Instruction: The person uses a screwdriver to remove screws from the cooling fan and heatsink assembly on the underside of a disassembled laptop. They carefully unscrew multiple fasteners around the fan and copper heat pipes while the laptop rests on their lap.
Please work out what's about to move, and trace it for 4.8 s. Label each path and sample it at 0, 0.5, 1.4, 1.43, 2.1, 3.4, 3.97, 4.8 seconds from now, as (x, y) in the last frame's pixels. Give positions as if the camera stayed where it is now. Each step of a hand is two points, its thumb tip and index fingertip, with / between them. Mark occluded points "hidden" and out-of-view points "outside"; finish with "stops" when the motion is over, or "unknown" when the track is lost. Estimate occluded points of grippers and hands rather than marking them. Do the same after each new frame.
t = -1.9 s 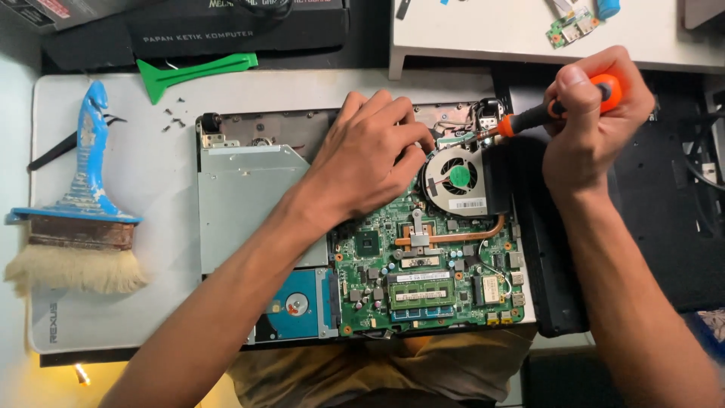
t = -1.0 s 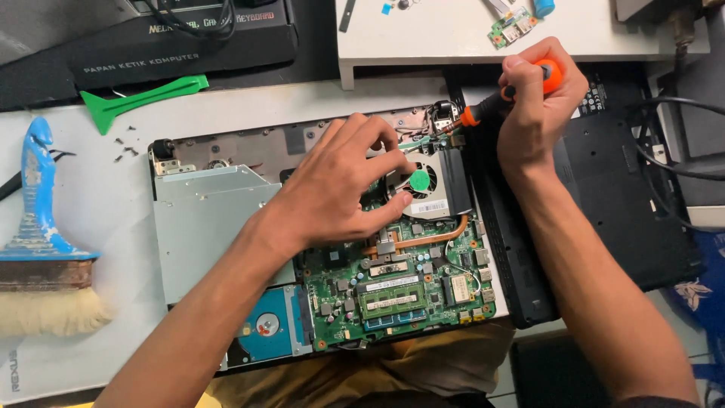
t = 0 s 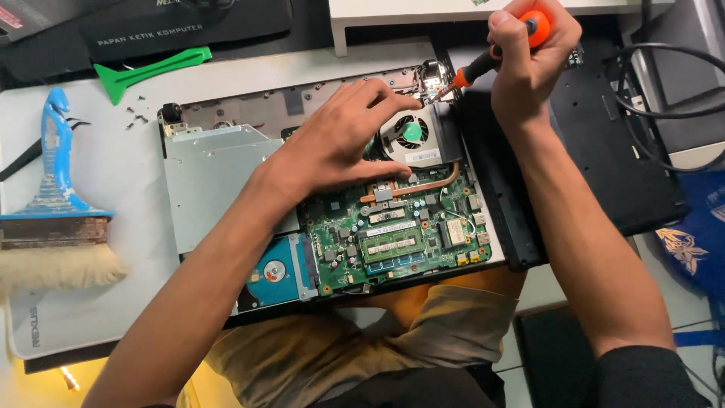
orange and black screwdriver: (489, 60) (496, 51) (509, 88) (515, 97) (531, 138) (497, 136) hidden hidden
left hand: (405, 175)/(415, 107) (402, 174)/(411, 113) (389, 149)/(398, 99) (389, 149)/(397, 100) (387, 141)/(391, 106) (427, 173)/(438, 135) (482, 185)/(476, 159) (460, 163)/(468, 151)
right hand: (499, 21)/(497, 38) (511, 8)/(505, 32) (523, 77)/(522, 74) (527, 87)/(526, 83) (534, 123)/(531, 126) (478, 143)/(527, 152) (468, 135)/(507, 141) (468, 158)/(463, 150)

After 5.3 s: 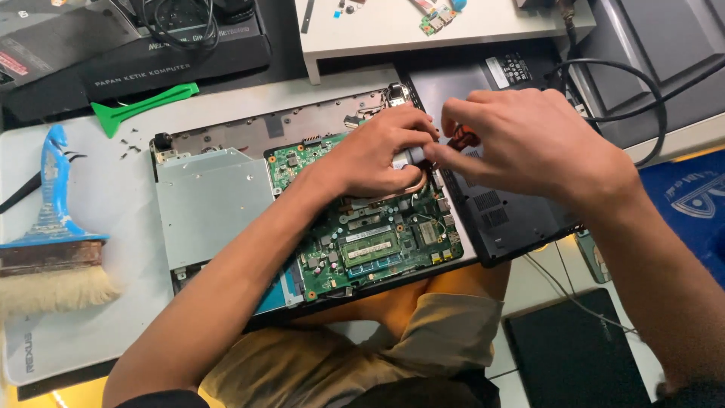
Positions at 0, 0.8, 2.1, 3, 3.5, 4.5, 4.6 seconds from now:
orange and black screwdriver: (460, 139) (453, 137) (454, 129) (463, 135) (454, 132) (461, 74) (456, 73)
left hand: (418, 172)/(431, 161) (419, 175)/(435, 156) (406, 162)/(424, 158) (404, 164)/(422, 162) (404, 165)/(424, 160) (347, 107)/(343, 108) (272, 98)/(266, 99)
right hand: (430, 151)/(454, 130) (437, 142)/(451, 123) (440, 142)/(462, 120) (438, 143)/(455, 117) (438, 150)/(454, 109) (465, 70)/(473, 44) (460, 66)/(465, 51)

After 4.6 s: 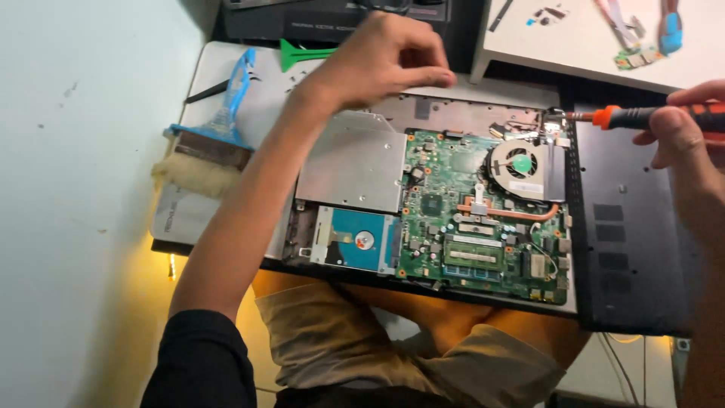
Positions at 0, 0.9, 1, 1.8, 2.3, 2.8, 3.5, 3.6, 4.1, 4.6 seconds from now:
orange and black screwdriver: (646, 118) (602, 122) (595, 126) (589, 135) (587, 136) (587, 134) (596, 130) stops
left hand: (451, 83)/(443, 82) (326, 53)/(339, 52) (302, 68)/(320, 58) (305, 80)/(306, 84) (310, 93)/(312, 80) (309, 77)/(310, 77) (424, 138)/(433, 118) (456, 170)/(465, 144) (492, 138)/(490, 133) (488, 138)/(485, 134)
right hand: (658, 112)/(666, 98) (622, 106)/(620, 116) (612, 107)/(613, 119) (608, 119)/(608, 125) (607, 119)/(608, 126) (609, 117)/(608, 125) (616, 111)/(615, 120) (625, 110)/(623, 121) (631, 111)/(625, 125) (623, 112)/(621, 125)

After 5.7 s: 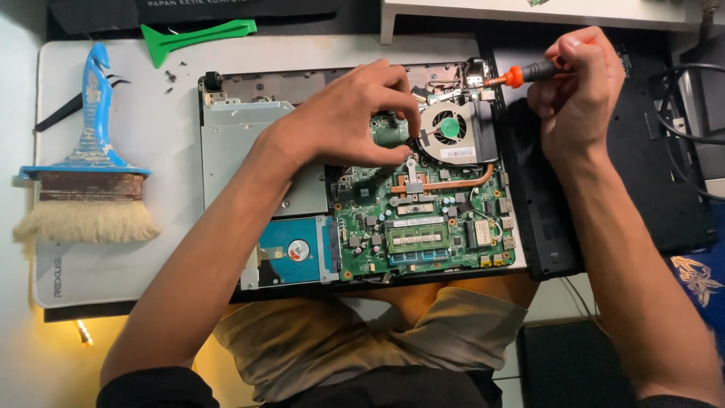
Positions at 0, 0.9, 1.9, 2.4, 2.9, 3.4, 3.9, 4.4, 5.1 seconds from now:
orange and black screwdriver: (540, 71) (501, 97) (492, 96) (525, 75) (520, 77) (517, 82) (514, 89) stops
left hand: (405, 153)/(409, 137) (435, 129)/(430, 109) (434, 113)/(426, 111) (414, 84)/(410, 78) (416, 119)/(415, 105) (417, 114)/(414, 104) (415, 109)/(412, 101) (413, 116)/(411, 107) (409, 117)/(407, 110)
right hand: (566, 43)/(556, 62) (518, 74)/(516, 84) (505, 74)/(507, 86) (548, 53)/(547, 68) (542, 55)/(539, 69) (535, 60)/(534, 75) (526, 64)/(528, 79) stops

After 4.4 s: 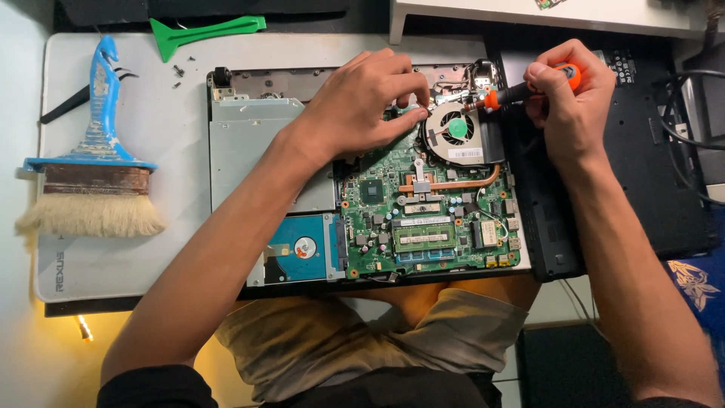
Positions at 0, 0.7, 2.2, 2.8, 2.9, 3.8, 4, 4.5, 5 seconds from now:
orange and black screwdriver: (521, 91) (520, 92) (520, 93) (500, 101) (500, 99) (516, 94) (516, 94) (527, 89) (528, 98)
left hand: (422, 115)/(419, 107) (418, 117)/(415, 110) (440, 129)/(436, 119) (437, 118)/(434, 112) (436, 118)/(433, 111) (432, 114)/(428, 103) (431, 114)/(425, 106) (428, 115)/(423, 109) (426, 117)/(421, 112)
right hand: (535, 66)/(535, 81) (533, 67)/(534, 82) (536, 68)/(537, 83) (514, 79)/(517, 86) (512, 83)/(516, 87) (531, 74)/(534, 76) (531, 74)/(534, 77) (552, 64)/(542, 74) (565, 51)/(544, 75)

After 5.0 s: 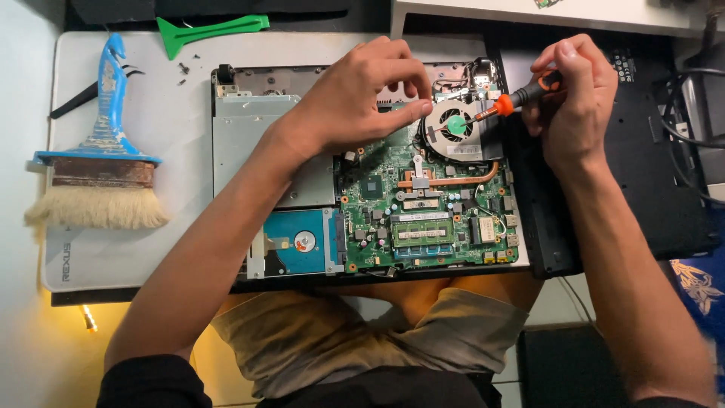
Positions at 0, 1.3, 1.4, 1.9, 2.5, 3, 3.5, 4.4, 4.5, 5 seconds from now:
orange and black screwdriver: (526, 95) (474, 138) (462, 140) (430, 136) (426, 130) (437, 120) (440, 121) (438, 123) stops
left hand: (425, 113)/(420, 108) (400, 168)/(409, 161) (399, 168)/(409, 162) (398, 165)/(395, 159) (399, 147)/(391, 141) (406, 142)/(403, 134) (405, 158)/(416, 158) (410, 157)/(414, 156) stops
right hand: (561, 47)/(541, 72) (483, 111)/(490, 116) (459, 118)/(477, 119) (409, 131)/(474, 152) (425, 151)/(414, 144) (397, 131)/(436, 94) (420, 134)/(433, 94) (422, 134)/(422, 99) (419, 148)/(422, 96) (419, 142)/(419, 99)

